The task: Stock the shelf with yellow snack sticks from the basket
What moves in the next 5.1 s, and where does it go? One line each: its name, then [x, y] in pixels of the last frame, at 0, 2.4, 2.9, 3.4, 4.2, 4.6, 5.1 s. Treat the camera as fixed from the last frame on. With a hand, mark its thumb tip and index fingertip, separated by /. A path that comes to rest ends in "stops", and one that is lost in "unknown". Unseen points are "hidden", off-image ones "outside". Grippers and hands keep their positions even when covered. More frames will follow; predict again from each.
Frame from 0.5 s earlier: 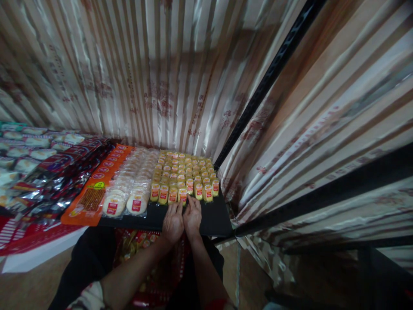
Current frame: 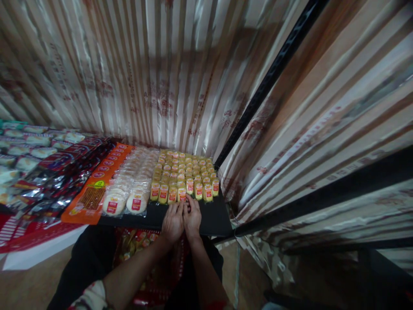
yellow snack stick with red label: hidden hidden hidden [162, 249] [172, 243] [178, 237] [190, 222]
left hand: [183, 213]/[184, 203] [150, 271]/[148, 273] [152, 257]/[154, 259] [160, 254]/[158, 258] [173, 249]/[172, 242] [178, 238]/[178, 237] [188, 224]/[189, 223]

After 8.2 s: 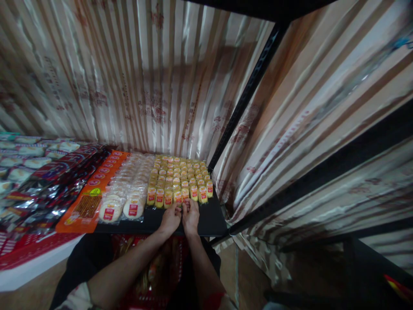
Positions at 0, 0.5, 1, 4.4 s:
right hand: [186, 204]/[184, 201] [186, 204]/[184, 201] [188, 206]/[184, 202] [157, 261]/[157, 248]

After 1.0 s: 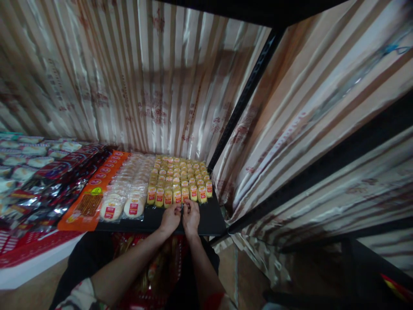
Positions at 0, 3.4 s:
right hand: [187, 205]/[184, 202] [156, 259]/[157, 247]

